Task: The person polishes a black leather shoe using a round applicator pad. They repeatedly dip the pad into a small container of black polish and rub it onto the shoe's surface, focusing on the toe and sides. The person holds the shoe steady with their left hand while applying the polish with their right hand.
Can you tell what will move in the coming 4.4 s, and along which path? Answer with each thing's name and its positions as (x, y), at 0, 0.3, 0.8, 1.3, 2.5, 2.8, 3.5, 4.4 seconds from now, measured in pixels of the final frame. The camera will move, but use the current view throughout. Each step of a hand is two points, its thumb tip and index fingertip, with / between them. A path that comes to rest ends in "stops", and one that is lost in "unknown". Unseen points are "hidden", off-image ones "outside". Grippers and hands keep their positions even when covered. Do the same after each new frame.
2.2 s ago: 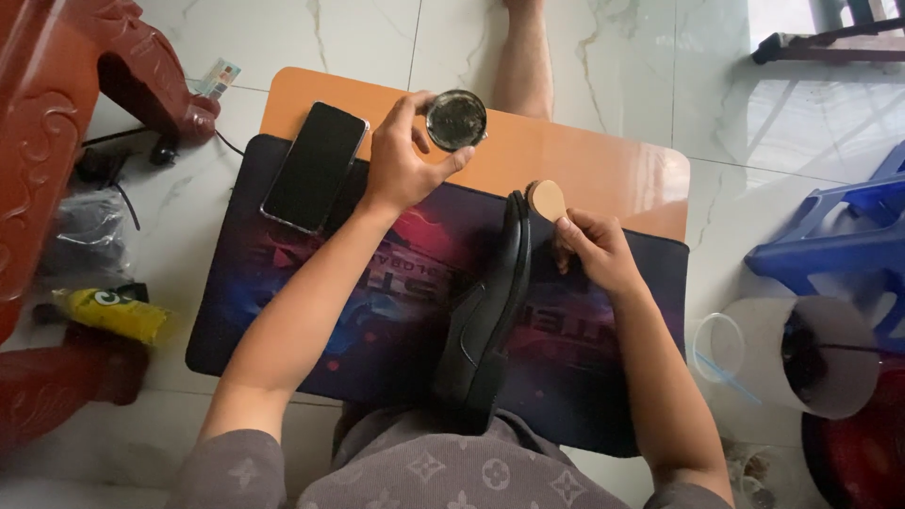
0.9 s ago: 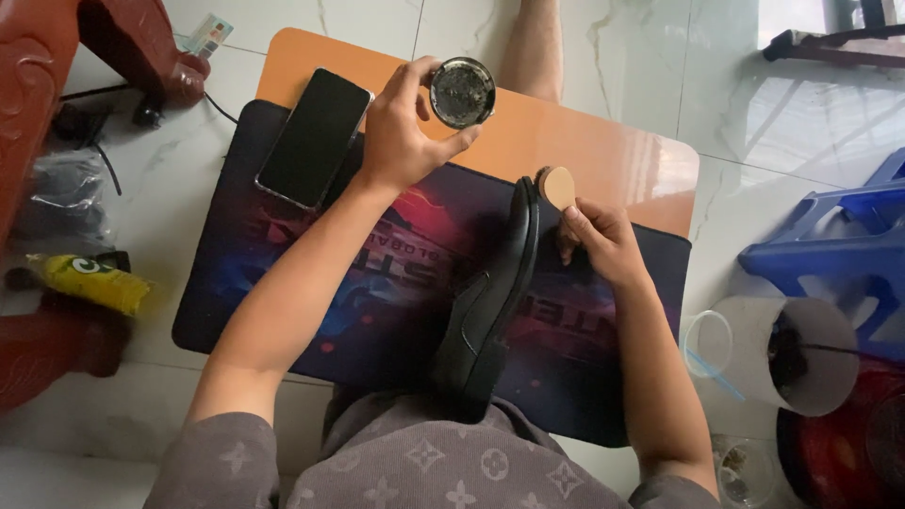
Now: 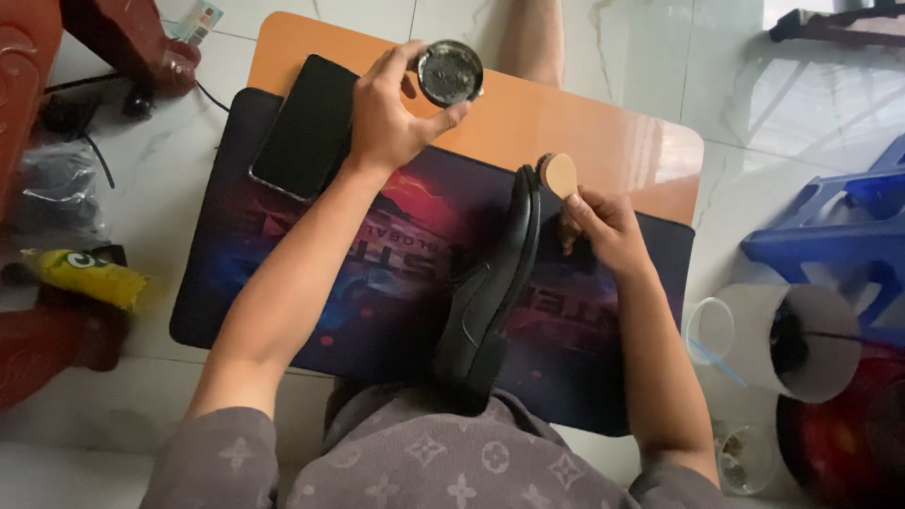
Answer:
round tin of black polish: (450, 73) (458, 79) (463, 105) (463, 101) (460, 84) (388, 10) (268, 19) (270, 12)
left hand: (469, 107)/(434, 53) (476, 105)/(433, 47) (469, 129)/(446, 78) (469, 127)/(445, 77) (470, 111)/(439, 60) (400, 44)/outside (281, 48)/outside (320, 67)/(307, 12)
right hand: (570, 201)/(568, 224) (573, 201)/(569, 223) (573, 200)/(574, 226) (572, 199)/(572, 225) (573, 197)/(577, 225) (569, 198)/(574, 228) (559, 199)/(561, 226) (583, 210)/(588, 248)

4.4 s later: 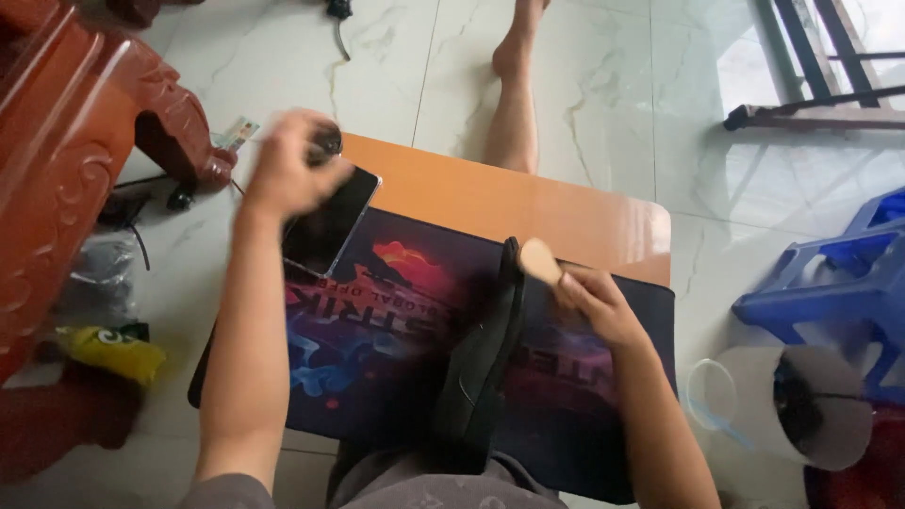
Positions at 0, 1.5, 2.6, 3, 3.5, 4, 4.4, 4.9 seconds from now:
wooden round-headed applicator brush: (542, 263) (551, 297) (539, 367) (524, 358) (496, 435) (565, 325) (560, 318) (533, 336)
black leather shoe: (484, 353) (479, 346) (476, 376) (470, 377) (454, 383) (489, 365) (483, 369) (487, 331)
left hand: (347, 170)/(340, 132) (455, 310)/(495, 303) (460, 346)/(492, 334) (459, 344)/(483, 334) (480, 345)/(483, 336) (462, 346)/(484, 334) (458, 344)/(485, 332) (470, 315)/(473, 303)
right hand: (559, 277)/(566, 309) (587, 279)/(584, 273) (576, 313)/(569, 330) (554, 314)/(545, 314) (481, 399)/(474, 381) (605, 305)/(591, 317) (557, 324)/(564, 294) (529, 360)/(533, 342)

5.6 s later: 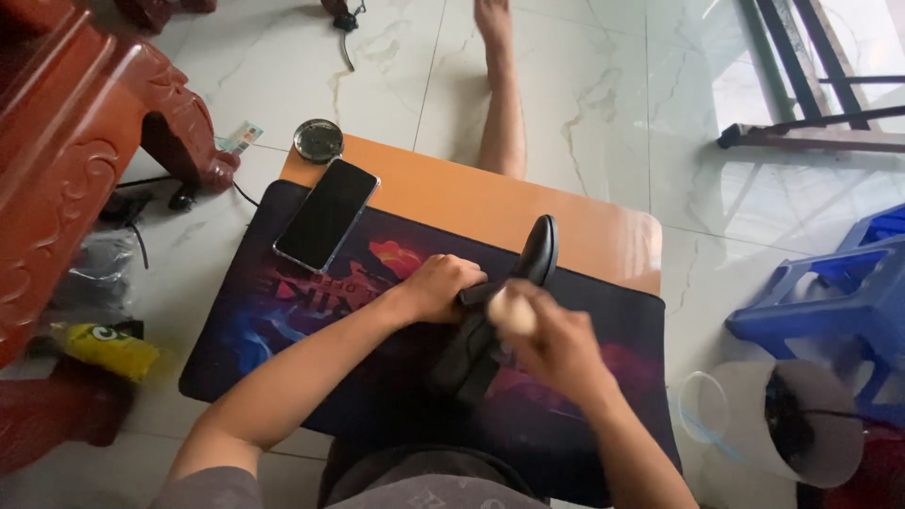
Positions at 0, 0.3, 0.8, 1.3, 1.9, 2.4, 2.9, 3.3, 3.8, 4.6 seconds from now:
wooden round-headed applicator brush: (512, 312) (510, 313) (498, 330) (498, 321) (520, 312) (510, 316) (501, 333) (502, 326) (519, 299) (486, 335)
black leather shoe: (484, 320) (480, 319) (487, 303) (475, 316) (484, 317) (480, 314) (491, 302) (477, 316) (488, 312) (495, 303)
right hand: (501, 337)/(506, 298) (499, 337)/(503, 306) (490, 354)/(484, 299) (487, 351)/(483, 294) (509, 337)/(500, 281) (503, 342)/(496, 298) (502, 352)/(487, 303) (505, 344)/(492, 298) (514, 323)/(507, 276) (496, 367)/(489, 382)

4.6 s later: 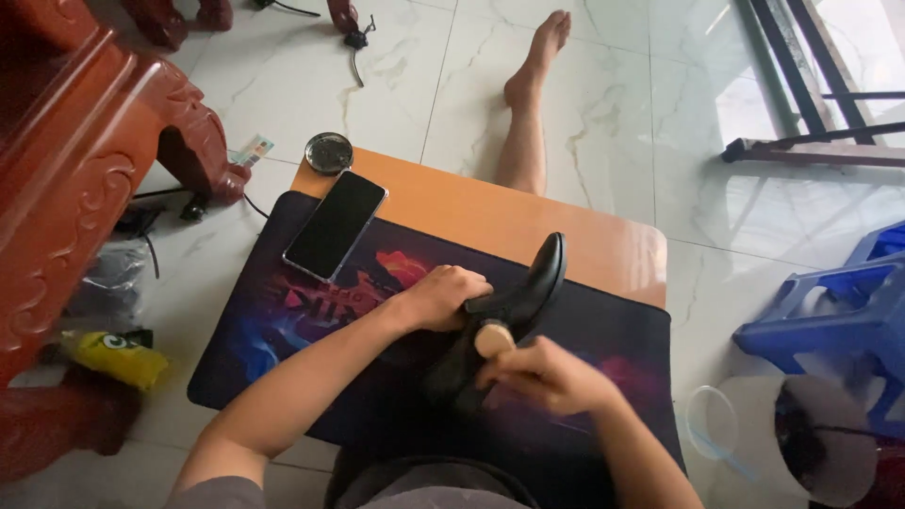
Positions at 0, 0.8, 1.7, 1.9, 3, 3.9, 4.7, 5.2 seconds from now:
wooden round-headed applicator brush: (495, 344) (549, 294) (539, 300) (492, 356) (488, 361) (519, 318) (490, 369) (504, 341)
black leather shoe: (502, 314) (493, 324) (491, 329) (494, 321) (491, 327) (485, 328) (491, 324) (491, 315)
right hand: (503, 376)/(497, 390) (534, 354)/(543, 368) (544, 345)/(551, 358) (513, 386)/(523, 395) (509, 395)/(526, 399) (525, 355)/(547, 370) (512, 404)/(529, 410) (519, 380)/(532, 391)

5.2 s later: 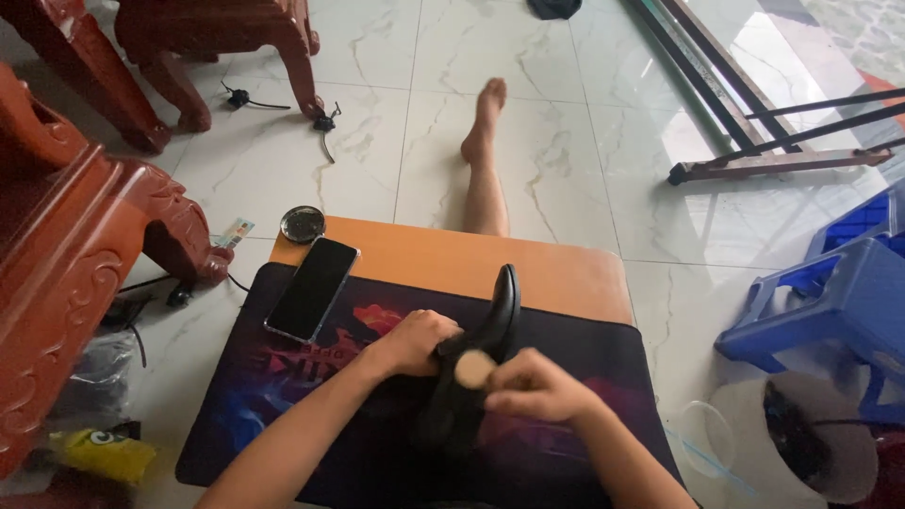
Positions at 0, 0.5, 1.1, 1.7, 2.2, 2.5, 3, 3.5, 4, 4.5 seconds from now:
wooden round-headed applicator brush: (477, 370) (492, 350) (500, 354) (521, 327) (516, 339) (511, 337) (506, 339) (482, 364) (508, 331) (495, 342)
right hand: (495, 406)/(509, 416) (505, 379)/(518, 395) (518, 366)/(488, 358) (529, 316)/(533, 309) (528, 329)/(533, 311) (524, 325)/(529, 314) (518, 327)/(527, 322) (497, 346)/(510, 334) (524, 319)/(531, 315) (519, 331)/(522, 329)

